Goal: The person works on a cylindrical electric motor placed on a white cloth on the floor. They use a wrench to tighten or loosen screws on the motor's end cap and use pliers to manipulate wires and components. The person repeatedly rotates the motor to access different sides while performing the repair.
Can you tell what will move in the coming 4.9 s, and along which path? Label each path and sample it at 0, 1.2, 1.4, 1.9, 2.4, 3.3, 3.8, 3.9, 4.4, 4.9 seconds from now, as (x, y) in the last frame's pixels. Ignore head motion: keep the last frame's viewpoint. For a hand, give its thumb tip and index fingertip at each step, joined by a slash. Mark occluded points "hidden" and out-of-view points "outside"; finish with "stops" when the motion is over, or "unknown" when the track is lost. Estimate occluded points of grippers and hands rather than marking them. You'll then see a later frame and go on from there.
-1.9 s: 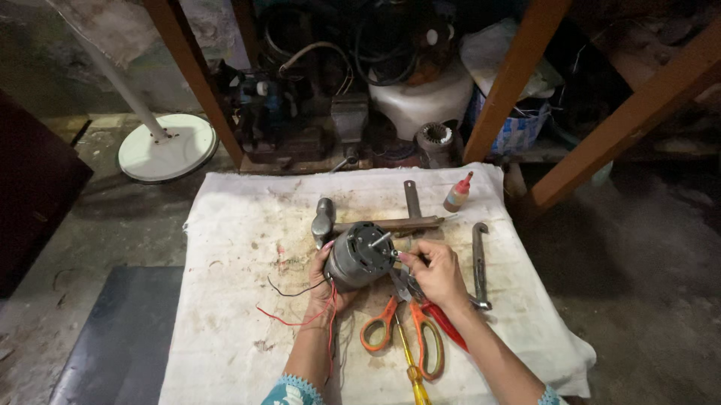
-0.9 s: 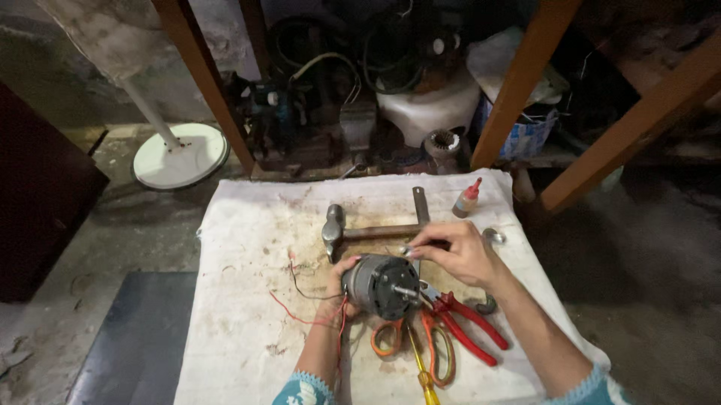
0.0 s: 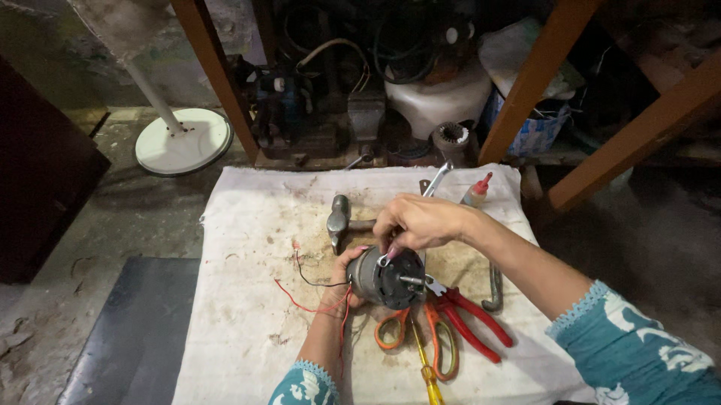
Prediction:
silver ring wrench: (416, 214) (418, 218) (423, 221) (429, 241) (434, 260) (424, 219) (410, 208) (405, 206) (418, 213) (424, 224)
right hand: (395, 258)/(386, 250) (391, 256)/(404, 234) (391, 256)/(411, 232) (390, 256)/(409, 242) (403, 265)/(425, 255) (404, 249)/(400, 240) (395, 251)/(394, 243) (396, 251)/(395, 243) (400, 253)/(402, 246) (400, 250)/(409, 230)

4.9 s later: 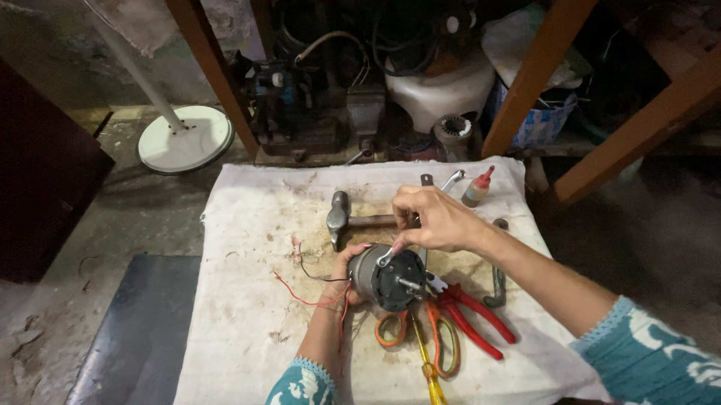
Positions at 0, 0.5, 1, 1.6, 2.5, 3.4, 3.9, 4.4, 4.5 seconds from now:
gray cylindrical electric motor with wires: (388, 277) (385, 276) (384, 272) (384, 268) (384, 272) (384, 268) (383, 253) stops
silver ring wrench: (421, 218) (428, 230) (434, 256) (451, 231) (406, 205) (432, 253) (454, 228) (432, 220) (432, 221)
left hand: (364, 245)/(385, 247) (361, 246)/(379, 245) (360, 242)/(377, 243) (359, 239)/(380, 240) (360, 242)/(383, 243) (358, 242)/(377, 240) (352, 235)/(378, 232) stops
right hand: (397, 245)/(406, 225) (397, 254)/(410, 240) (398, 257)/(421, 250) (413, 241)/(421, 237) (389, 246)/(395, 226) (396, 253)/(417, 251) (447, 219)/(447, 223) (406, 254)/(408, 249) (407, 253)/(416, 248)

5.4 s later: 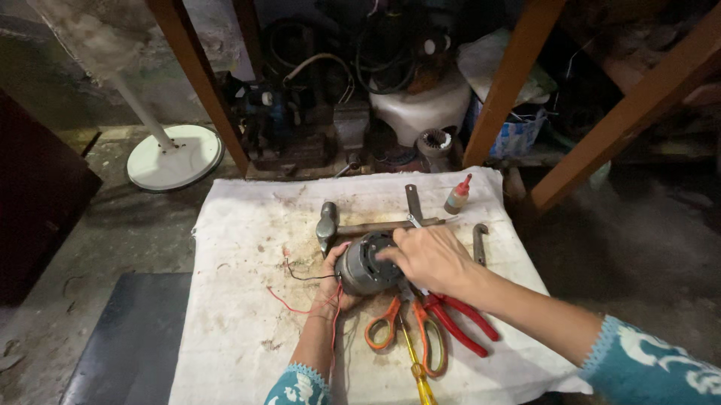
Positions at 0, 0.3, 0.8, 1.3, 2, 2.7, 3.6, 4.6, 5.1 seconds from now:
gray cylindrical electric motor with wires: (370, 263) (371, 264) (376, 267) (375, 277) stops
silver ring wrench: (421, 230) (423, 230) (432, 239) (426, 238) (413, 228) (413, 262) (418, 232) (413, 230) (417, 249)
left hand: (344, 243)/(362, 240) (346, 245)/(364, 242) (349, 245)/(363, 242) (352, 250)/(369, 249) (353, 250)/(373, 251) (348, 248)/(364, 248) (352, 249)/(376, 251) (353, 250)/(367, 251) (350, 248)/(369, 249)
right hand: (385, 252)/(404, 248) (388, 256)/(408, 256) (423, 244)/(438, 237) (409, 246)/(411, 243) (394, 245)/(407, 235) (394, 259)/(402, 262) (398, 248)/(425, 232) (393, 245)/(421, 225) (399, 248)/(435, 250)

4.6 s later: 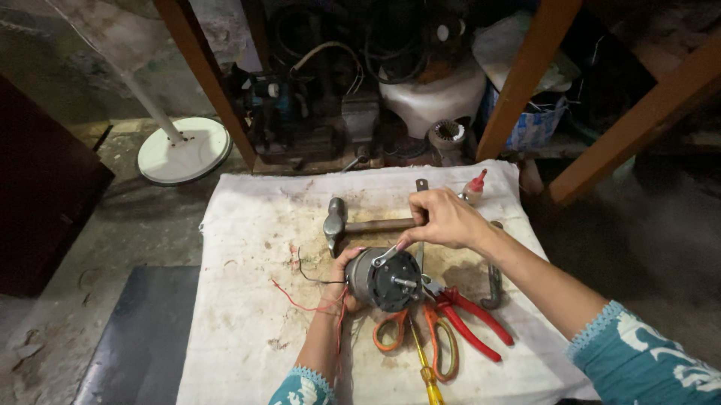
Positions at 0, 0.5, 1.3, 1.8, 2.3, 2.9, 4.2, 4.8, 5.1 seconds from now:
gray cylindrical electric motor with wires: (383, 279) (381, 277) (379, 271) (373, 257) (373, 259) (375, 258) (378, 249) (380, 259) (379, 259)
silver ring wrench: (421, 230) (426, 249) (422, 262) (441, 256) hidden hidden hidden hidden hidden
left hand: (359, 248)/(374, 248) (356, 246)/(376, 247) (352, 243)/(375, 246) (343, 240)/(372, 234) (345, 241)/(370, 236) (348, 239)/(372, 238) (344, 249)/(359, 241) (349, 242)/(368, 237) (348, 243)/(363, 237)
right hand: (400, 245)/(430, 224) (407, 248)/(444, 251) (399, 259)/(437, 266) (438, 239)/(455, 236) (395, 248)/(407, 245) (412, 250)/(407, 246) (404, 232)/(421, 240) (423, 260)/(414, 244) (398, 238)/(428, 253)

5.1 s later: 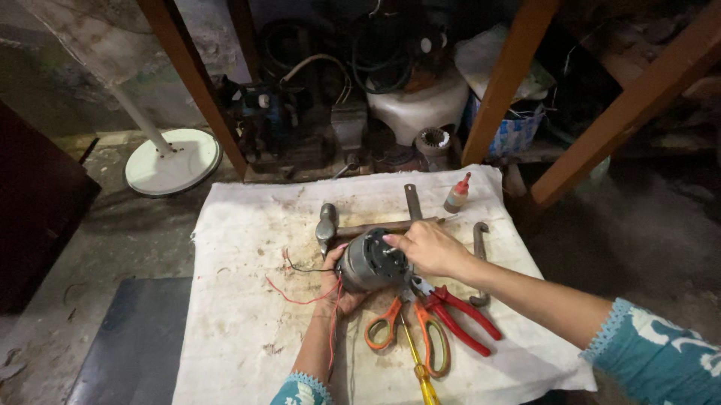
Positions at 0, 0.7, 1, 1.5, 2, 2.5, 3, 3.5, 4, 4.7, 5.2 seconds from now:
silver ring wrench: hidden hidden hidden hidden hidden hidden hidden hidden (428, 260) (463, 262) (446, 250)
right hand: (389, 240)/(418, 254) (385, 237)/(417, 251) (409, 258)/(404, 250) (392, 245)/(418, 248) (409, 256)/(405, 248) (389, 238)/(414, 251) (403, 258)/(403, 253) (399, 258)/(408, 252) (427, 253)/(437, 243) (436, 267)/(432, 250) (426, 259)/(422, 254)

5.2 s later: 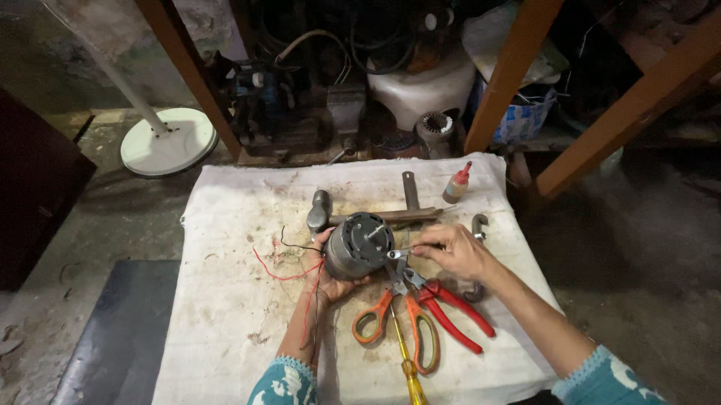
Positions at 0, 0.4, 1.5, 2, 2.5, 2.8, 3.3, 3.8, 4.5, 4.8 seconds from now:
silver ring wrench: (437, 245) (438, 251) (437, 282) (451, 251) (455, 290) stops
right hand: (416, 253)/(413, 248) (412, 257)/(413, 257) (407, 268)/(414, 275) (434, 245)/(438, 255) (383, 245)/(372, 232) (375, 243)/(390, 237) (389, 247)/(392, 244) (377, 250)/(391, 236) (395, 249)/(391, 243) (391, 249)/(391, 242)

